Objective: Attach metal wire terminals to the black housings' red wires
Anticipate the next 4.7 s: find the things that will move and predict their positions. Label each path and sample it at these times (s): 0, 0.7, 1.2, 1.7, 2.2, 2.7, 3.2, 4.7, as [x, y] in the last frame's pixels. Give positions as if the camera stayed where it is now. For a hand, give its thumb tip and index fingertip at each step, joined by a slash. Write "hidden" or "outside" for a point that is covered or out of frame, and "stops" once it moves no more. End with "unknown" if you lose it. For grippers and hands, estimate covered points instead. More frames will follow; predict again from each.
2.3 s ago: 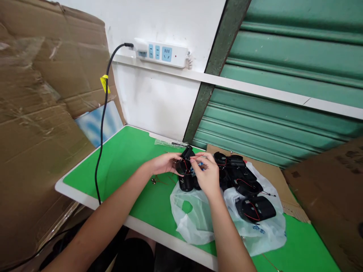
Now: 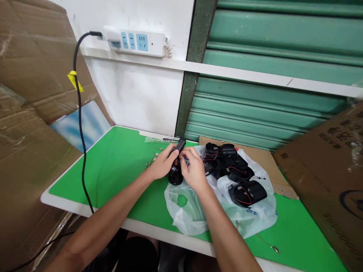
black plastic housing with red wire: [175, 176] [175, 176] [175, 176] [175, 176] [175, 176] [175, 176] [175, 176] [176, 169]
left hand: [181, 150]/[182, 151] [178, 147]/[180, 150] [176, 147]/[181, 148] [179, 154]/[180, 146] [179, 158]/[181, 151] stops
right hand: [182, 156]/[178, 158] [183, 155]/[180, 157] [185, 153]/[181, 153] [184, 160]/[190, 136] [178, 161]/[181, 148] [178, 159]/[181, 149] [178, 160]/[180, 148] [181, 159]/[181, 152]

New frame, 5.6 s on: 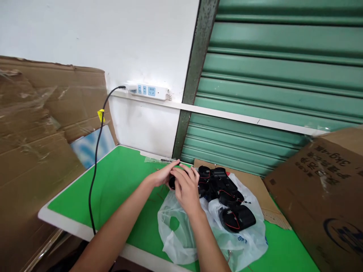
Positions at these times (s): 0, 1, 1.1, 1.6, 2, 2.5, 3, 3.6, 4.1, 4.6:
black plastic housing with red wire: [174, 181] [179, 171] [179, 172] [178, 169] [178, 171] [178, 172] [177, 172] [179, 172] [179, 177] [178, 177]
right hand: [178, 177]/[169, 172] [187, 167]/[188, 169] [188, 168]/[188, 168] [181, 173]/[177, 169] [182, 174]/[185, 162] [182, 174]/[184, 166] [183, 174]/[183, 168] [183, 174]/[183, 167] [181, 176]/[185, 158] [178, 178]/[183, 160]

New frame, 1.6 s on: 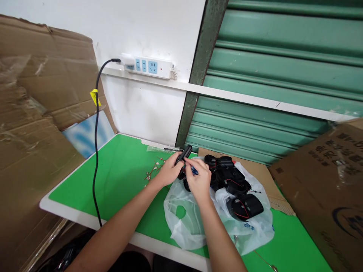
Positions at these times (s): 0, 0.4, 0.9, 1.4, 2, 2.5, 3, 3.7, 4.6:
black plastic housing with red wire: [184, 159] [184, 162] [184, 162] [184, 162] [186, 162] [186, 167] [184, 167] [185, 167] [156, 143]
left hand: [183, 161]/[187, 157] [183, 163]/[188, 159] [183, 163]/[187, 162] [183, 163]/[187, 163] [184, 164]/[189, 161] [184, 165]/[191, 158] [183, 165]/[190, 156] [183, 166]/[190, 158] [158, 142]/[160, 139]
right hand: [188, 163]/[183, 159] [189, 164]/[193, 151] [189, 164]/[191, 156] [189, 164]/[190, 158] [190, 164]/[191, 157] [188, 167]/[192, 147] [185, 169]/[190, 149] [185, 168]/[189, 151] [161, 186]/[161, 185]

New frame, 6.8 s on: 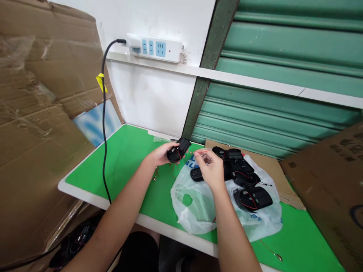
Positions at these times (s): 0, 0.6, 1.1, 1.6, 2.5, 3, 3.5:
black plastic housing with red wire: [178, 150] [182, 157] [181, 158] [181, 159] [184, 157] [186, 158] [188, 157]
thin wire with metal terminal: [193, 153] [189, 156] [186, 157] [187, 158] hidden hidden hidden
left hand: [179, 145]/[187, 148] [187, 150]/[187, 157] [187, 150]/[187, 157] [188, 151]/[186, 158] [186, 158]/[191, 147] [187, 158]/[191, 149] [190, 156]/[191, 148]
right hand: [195, 153]/[194, 155] [190, 156]/[188, 158] [188, 157]/[186, 159] [188, 158]/[186, 160] [191, 159]/[196, 142] stops

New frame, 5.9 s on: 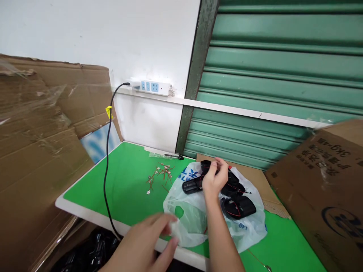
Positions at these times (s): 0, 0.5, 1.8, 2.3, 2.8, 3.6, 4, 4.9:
black plastic housing with red wire: [195, 184] [198, 180] [181, 171] [180, 170] [178, 168] stops
left hand: [182, 223]/[186, 208] [194, 191]/[193, 177] [180, 166]/[186, 167] [180, 171]/[183, 167] [178, 169]/[180, 168] stops
right hand: [214, 163]/[213, 158] [220, 165]/[223, 161] [195, 159]/[194, 161] [187, 164]/[187, 166] [183, 165]/[182, 164] [182, 169]/[182, 160] [183, 170]/[181, 163] [181, 169]/[180, 165]

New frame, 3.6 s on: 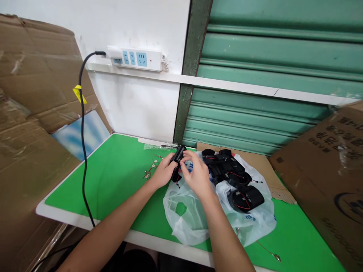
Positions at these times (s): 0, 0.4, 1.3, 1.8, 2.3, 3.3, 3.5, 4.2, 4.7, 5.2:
black plastic housing with red wire: [177, 162] [178, 163] [177, 162] [177, 162] [179, 162] [180, 166] [180, 165] [172, 159] [148, 142] hidden
left hand: [177, 163]/[179, 162] [178, 163]/[180, 162] [175, 162]/[179, 162] [175, 163]/[178, 163] [175, 164]/[179, 164] [179, 162]/[183, 158] [178, 162]/[182, 157] [170, 154]/[176, 149] [149, 140]/[148, 137] unknown
right hand: [183, 162]/[182, 152] [184, 163]/[181, 155] [182, 162]/[180, 157] [181, 162]/[179, 161] [181, 163]/[178, 162] [181, 166]/[183, 147] [181, 166]/[183, 147] [181, 161]/[190, 143] [168, 181]/[168, 182] [168, 172]/[165, 176]

